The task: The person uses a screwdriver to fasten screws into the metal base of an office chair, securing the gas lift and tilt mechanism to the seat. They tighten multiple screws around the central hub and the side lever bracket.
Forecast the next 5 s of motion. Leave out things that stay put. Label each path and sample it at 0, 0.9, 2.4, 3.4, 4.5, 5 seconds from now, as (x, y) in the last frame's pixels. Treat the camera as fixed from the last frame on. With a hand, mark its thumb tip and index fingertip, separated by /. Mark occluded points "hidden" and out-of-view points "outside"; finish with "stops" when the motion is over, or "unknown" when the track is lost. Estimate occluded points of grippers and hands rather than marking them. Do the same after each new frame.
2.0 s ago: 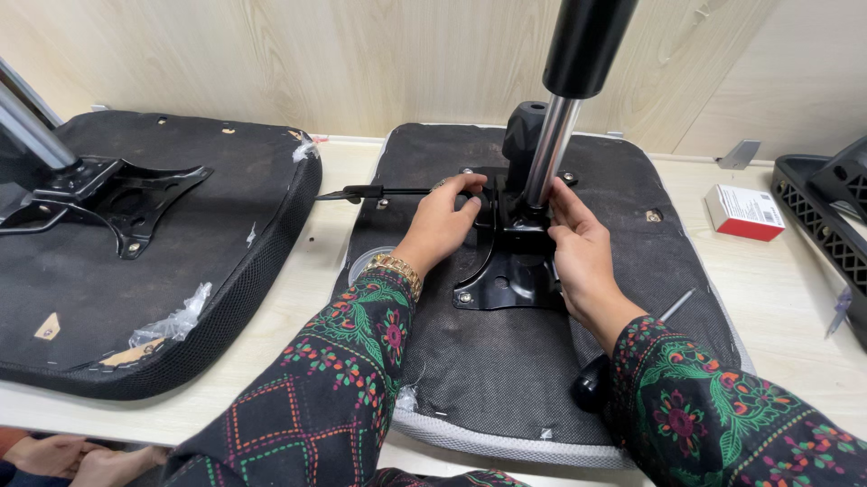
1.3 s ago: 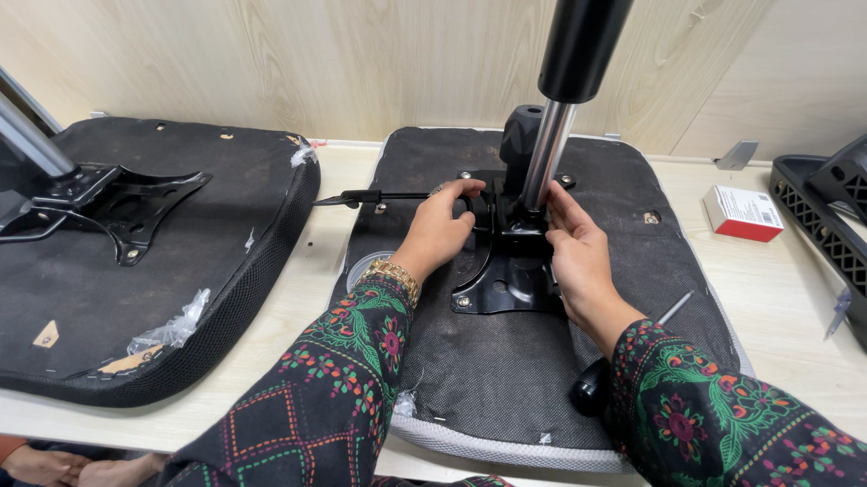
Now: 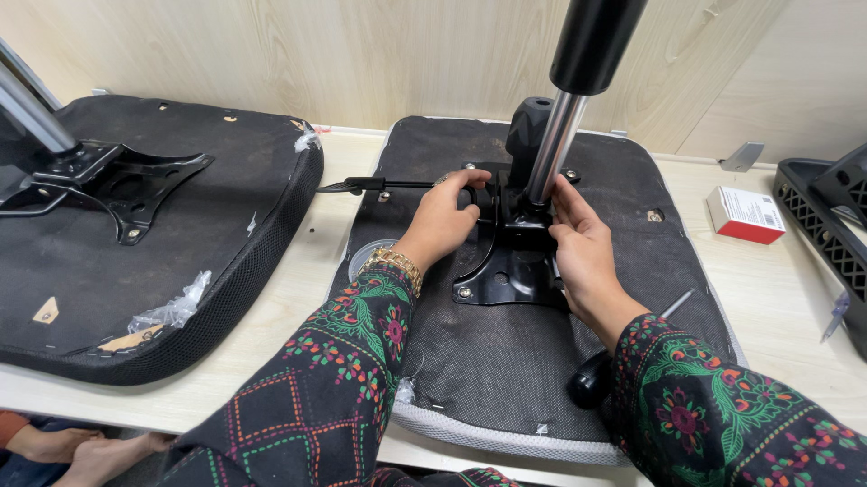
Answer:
black-handled screwdriver: (614, 361) (614, 361) (614, 361) (714, 237) (698, 221) (689, 218)
left hand: (472, 210)/(485, 177) (471, 213)/(486, 178) (560, 205)/(580, 204) (555, 274)/(556, 276) (583, 305)/(619, 285) (587, 291)/(614, 276)
right hand: (554, 231)/(555, 177) (554, 230)/(558, 177) (679, 247)/(658, 213) (691, 243)/(721, 201) (690, 216)/(786, 127) (681, 180)/(716, 122)

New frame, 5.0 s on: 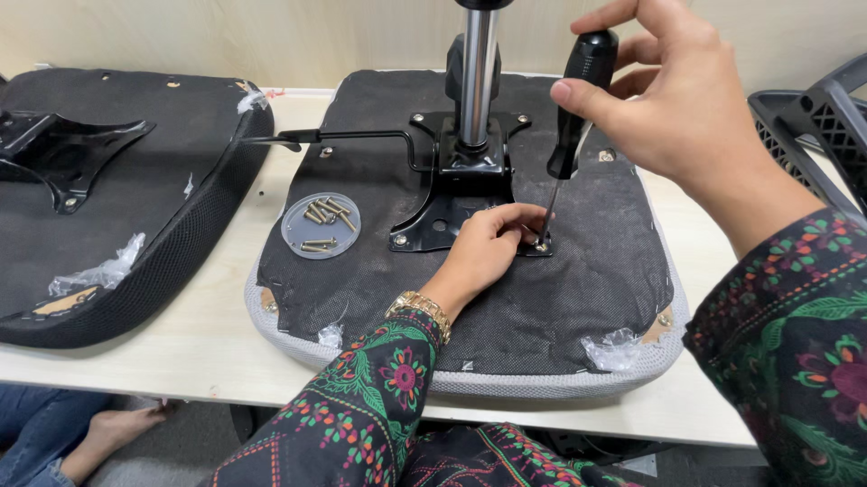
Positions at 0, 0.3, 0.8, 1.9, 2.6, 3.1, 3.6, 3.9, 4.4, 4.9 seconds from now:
black-handled screwdriver: (572, 131) (583, 140) (592, 146) (574, 137) (572, 132) (560, 133) (580, 138) (563, 137) (558, 132) (559, 140)
brass-coloured screw: (540, 246) (540, 244) (541, 248) (538, 243) (542, 242) (536, 229) (537, 221) (535, 224) (538, 224) (538, 233)
left hand: (518, 231)/(545, 214) (552, 221)/(559, 215) (556, 227)/(555, 215) (547, 227)/(547, 222) (551, 223)/(545, 222) (496, 171)/(499, 176) (516, 187)/(502, 203) (517, 192)/(506, 205) (515, 196)/(505, 208) (519, 189)/(497, 220)
right hand: (560, 92)/(588, 26) (569, 70)/(605, 46) outside/(621, 63) (578, 36)/(567, 69) (581, 33)/(599, 59) (561, 28)/(567, 39) (563, 44)/(613, 54) (540, 59)/(575, 62) (574, 41)/(568, 38) (561, 72)/(572, 46)

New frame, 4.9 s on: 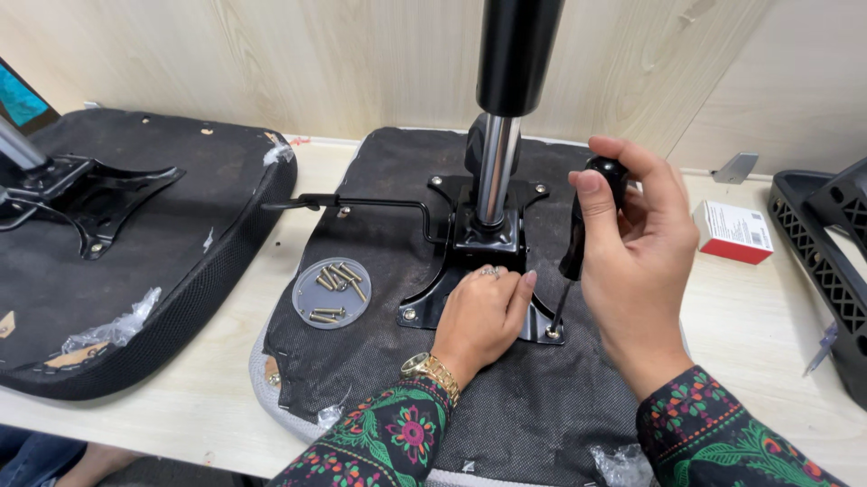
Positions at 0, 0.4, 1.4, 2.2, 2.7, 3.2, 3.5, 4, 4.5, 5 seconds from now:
left hand: (535, 277)/(511, 303) (536, 286)/(512, 302) (512, 284)/(504, 280) (506, 284)/(502, 280) (513, 286)/(506, 277) (513, 282)/(509, 253) (503, 283)/(502, 267) (501, 280)/(495, 271) stops
right hand: (583, 182)/(595, 155) (578, 189)/(596, 156) (548, 186)/(570, 150) (582, 181)/(594, 141) (599, 182)/(606, 159) (630, 175)/(622, 151) (626, 167)/(622, 145) (604, 177)/(598, 167) (589, 175)/(588, 163) (614, 178)/(619, 167)

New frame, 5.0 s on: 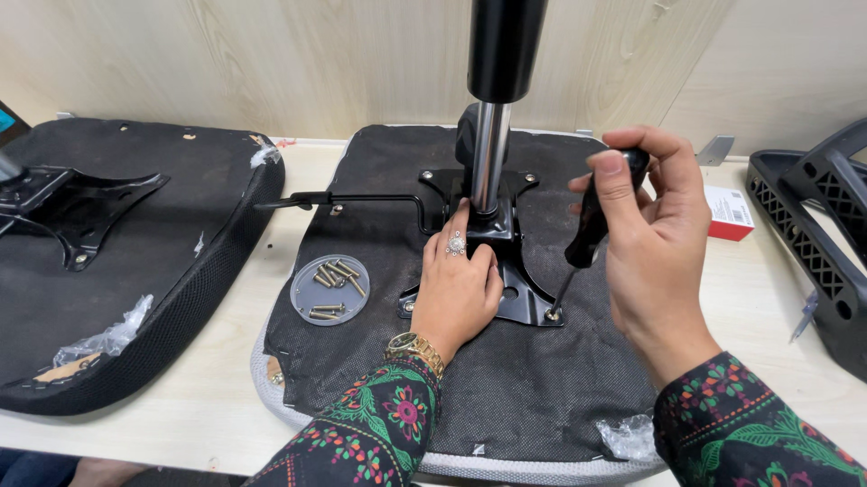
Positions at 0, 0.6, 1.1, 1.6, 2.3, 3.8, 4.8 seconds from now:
right hand: (608, 155)/(611, 145) (629, 168)/(626, 140) (591, 169)/(614, 151) (591, 180)/(615, 156) (599, 162)/(606, 122) (617, 164)/(611, 139) (625, 168)/(619, 140)

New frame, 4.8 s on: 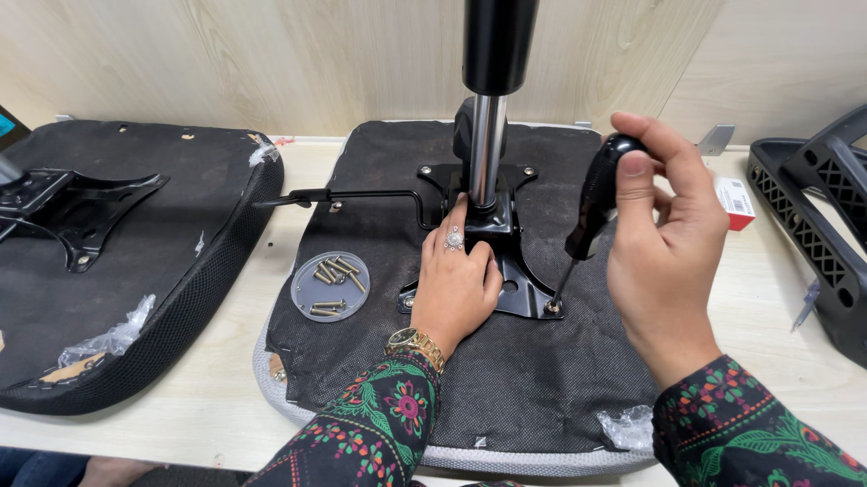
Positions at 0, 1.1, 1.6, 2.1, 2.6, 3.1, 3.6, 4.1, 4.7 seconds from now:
left hand: (494, 261)/(485, 258) (493, 262)/(483, 257) (495, 262)/(485, 259) (494, 262)/(485, 258) (496, 262)/(485, 260) (495, 261)/(485, 257) (495, 258)/(484, 256) (499, 259)/(487, 238) (499, 258)/(483, 253)
right hand: (624, 156)/(619, 129) (635, 147)/(635, 124) (624, 146)/(626, 122) (630, 143)/(638, 119) (627, 146)/(628, 127) (616, 146)/(621, 121) (597, 153)/(616, 106) (608, 142)/(617, 107) (627, 143)/(632, 120)

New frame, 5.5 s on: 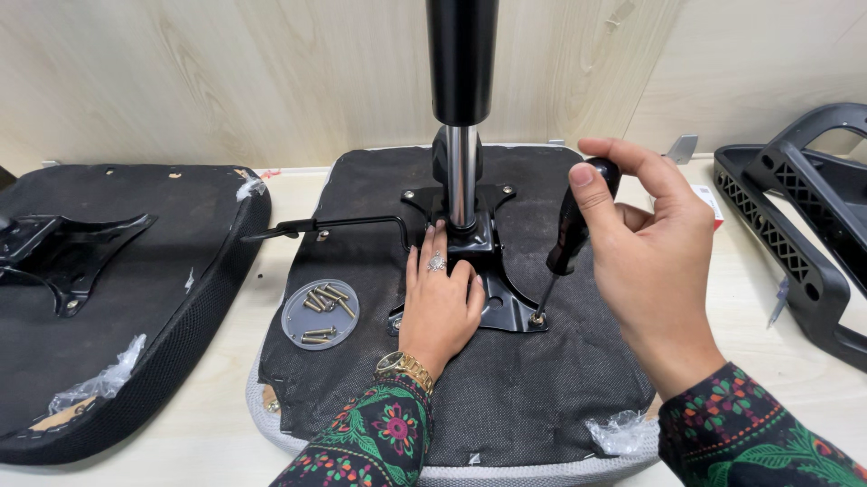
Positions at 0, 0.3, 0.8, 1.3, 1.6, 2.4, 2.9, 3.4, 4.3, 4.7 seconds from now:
black-handled screwdriver: (568, 241) (569, 239) (558, 241) (556, 241) (562, 239) (559, 243) (556, 241) (563, 240) (559, 238) (542, 237)
brass-coloured screw: (536, 321) (534, 320) (534, 320) (534, 320) (533, 320) (535, 321) (536, 321) (547, 314) (554, 312) (543, 308)
left hand: (478, 277)/(467, 275) (478, 278)/(463, 262) (478, 277)/(463, 241) (479, 277)/(465, 246) (477, 280)/(465, 249) (477, 280)/(465, 254) (477, 280)/(465, 256) (475, 274)/(464, 269) (473, 274)/(461, 274) (471, 277)/(461, 264)
right hand: (578, 172)/(584, 150) (575, 172)/(591, 154) (553, 178)/(568, 157) (569, 173)/(569, 157) (585, 174)/(581, 153) (562, 173)/(566, 153) (549, 174)/(559, 156) (553, 180)/(558, 163) (536, 175)/(545, 162) (517, 171)/(530, 164)

